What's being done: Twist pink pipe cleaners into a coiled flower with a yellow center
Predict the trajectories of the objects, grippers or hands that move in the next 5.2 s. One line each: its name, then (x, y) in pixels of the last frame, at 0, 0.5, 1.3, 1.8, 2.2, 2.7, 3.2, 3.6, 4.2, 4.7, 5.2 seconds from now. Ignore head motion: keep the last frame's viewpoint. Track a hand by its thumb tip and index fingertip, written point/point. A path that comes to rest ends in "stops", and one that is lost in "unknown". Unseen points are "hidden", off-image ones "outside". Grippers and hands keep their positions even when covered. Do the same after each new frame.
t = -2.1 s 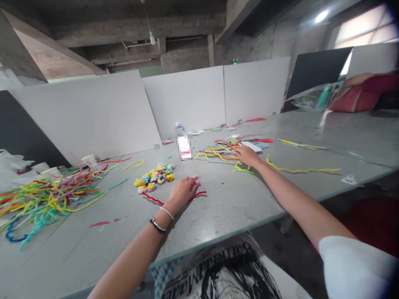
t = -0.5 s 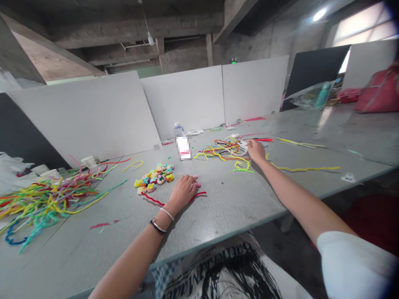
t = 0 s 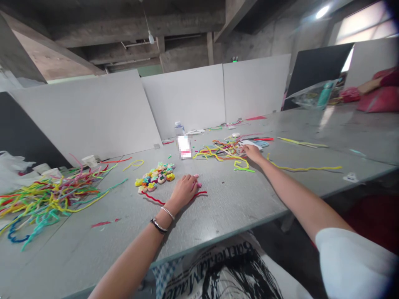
white pipe cleaner: (244, 142) (245, 140) (238, 149) (238, 149) (237, 145) (237, 149) (234, 153) (231, 151) (238, 136) (245, 145) (247, 128)
orange pipe cleaner: hidden hidden hidden hidden hidden hidden hidden hidden (225, 165) (248, 139) (250, 162)
small tangle of multicolored pipe cleaners: (223, 150) (222, 154) (221, 153) (220, 152) (220, 151) (219, 152) (218, 153) (217, 152) (215, 148) (217, 157) (217, 157)
right hand: (244, 146)/(240, 151) (256, 133)/(250, 138) (243, 145)/(242, 147) (244, 148)/(240, 147) (243, 147)/(240, 143) (245, 144)/(242, 142) (241, 150)/(237, 147) (240, 149)/(234, 146) (250, 139)/(243, 136) (250, 139)/(244, 140) (254, 133)/(251, 132)

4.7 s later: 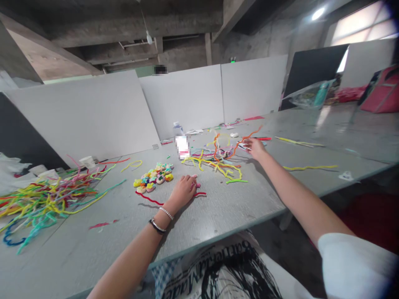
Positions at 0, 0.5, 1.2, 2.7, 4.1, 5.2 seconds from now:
white pipe cleaner: (243, 145) (245, 128) (243, 136) (206, 170) (212, 181) (216, 172)
long pink pipe cleaner: hidden hidden hidden (202, 176) (221, 200) (228, 194)
orange pipe cleaner: (245, 139) (247, 161) (258, 168) stops
left hand: (196, 185)/(197, 184) (196, 185)/(197, 184) (196, 185)/(197, 184) (196, 183)/(196, 181) (209, 191)/(210, 180) (201, 189)/(199, 184)
right hand: (247, 139)/(242, 140) (252, 133)/(248, 132) (247, 146)/(241, 142) (211, 169)/(205, 171) (216, 170)/(212, 170) (216, 171)/(217, 171)

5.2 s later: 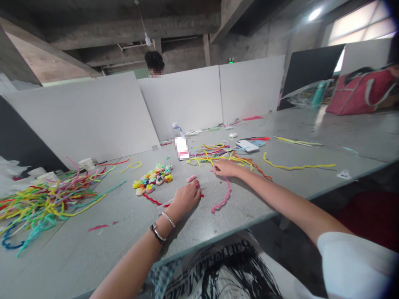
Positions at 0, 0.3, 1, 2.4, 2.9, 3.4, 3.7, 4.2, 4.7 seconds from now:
white pipe cleaner: (215, 172) (202, 176) (198, 172) (202, 167) stops
long pink pipe cleaner: (228, 194) (238, 186) (231, 199) (229, 202) (232, 202) (235, 202) (238, 201) (236, 199) (234, 199)
left hand: (201, 190)/(199, 184) (198, 184)/(196, 178) (192, 180)/(190, 171) (194, 180)/(194, 174) (194, 179)/(193, 175) (192, 178)/(192, 178) (192, 180)/(193, 178) (192, 177)/(195, 181) (195, 177)/(195, 183)
right hand: (215, 171)/(216, 171) (209, 169)/(207, 170) (201, 167)/(202, 166) (197, 171)/(198, 170) (196, 172)/(198, 170) (195, 174)/(197, 170) (194, 176)/(195, 171) stops

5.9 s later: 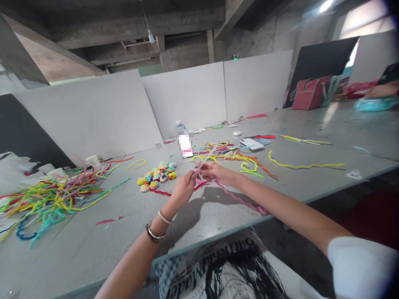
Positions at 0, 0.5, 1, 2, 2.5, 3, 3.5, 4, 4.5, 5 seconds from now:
white pipe cleaner: (203, 163) (203, 163) (205, 159) (213, 167) (211, 162) (211, 166) (213, 160) (210, 166) (207, 164) (206, 161)
long pink pipe cleaner: (237, 198) (236, 198) (236, 200) (239, 195) (238, 193) (239, 193) (238, 193) (237, 193) (230, 191) hidden
left hand: (197, 174)/(200, 180) (198, 171)/(196, 183) (200, 171)/(196, 182) (202, 178)/(198, 187) (199, 179)/(191, 187) (199, 178)/(197, 186) (200, 178)/(198, 172) (200, 180)/(198, 180) (196, 176)/(195, 177) (194, 172)/(195, 179)
right hand: (201, 174)/(198, 170) (200, 174)/(198, 173) (200, 174)/(202, 174) (202, 185)/(203, 186) (198, 180)/(198, 176) (198, 179)/(197, 178) (196, 174)/(197, 174) (197, 175)/(202, 177) (199, 170)/(197, 178) (200, 171)/(198, 172)

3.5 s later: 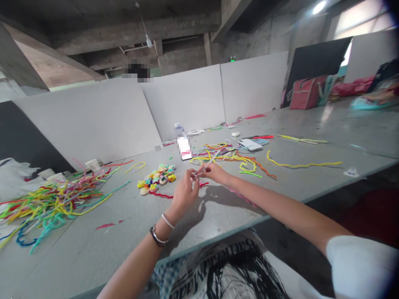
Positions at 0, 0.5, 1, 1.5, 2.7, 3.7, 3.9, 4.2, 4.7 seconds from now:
long pink pipe cleaner: (237, 194) (235, 194) (228, 192) hidden hidden hidden hidden hidden hidden
left hand: (199, 180)/(197, 173) (199, 181)/(197, 181) (195, 178)/(194, 179) (193, 173)/(194, 181) (197, 172)/(197, 184) (193, 174)/(197, 179) (198, 179)/(196, 174) (196, 179)/(196, 179) (194, 180)/(194, 180)

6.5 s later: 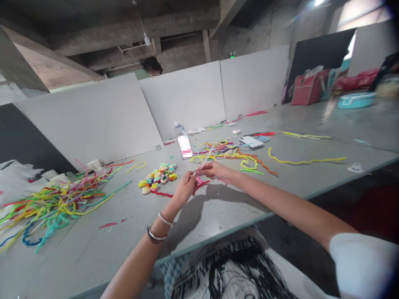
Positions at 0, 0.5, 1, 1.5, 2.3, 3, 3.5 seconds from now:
left hand: (198, 173)/(199, 179) (200, 177)/(199, 178) (198, 179)/(195, 181) (198, 176)/(195, 182) (197, 174)/(194, 186) stops

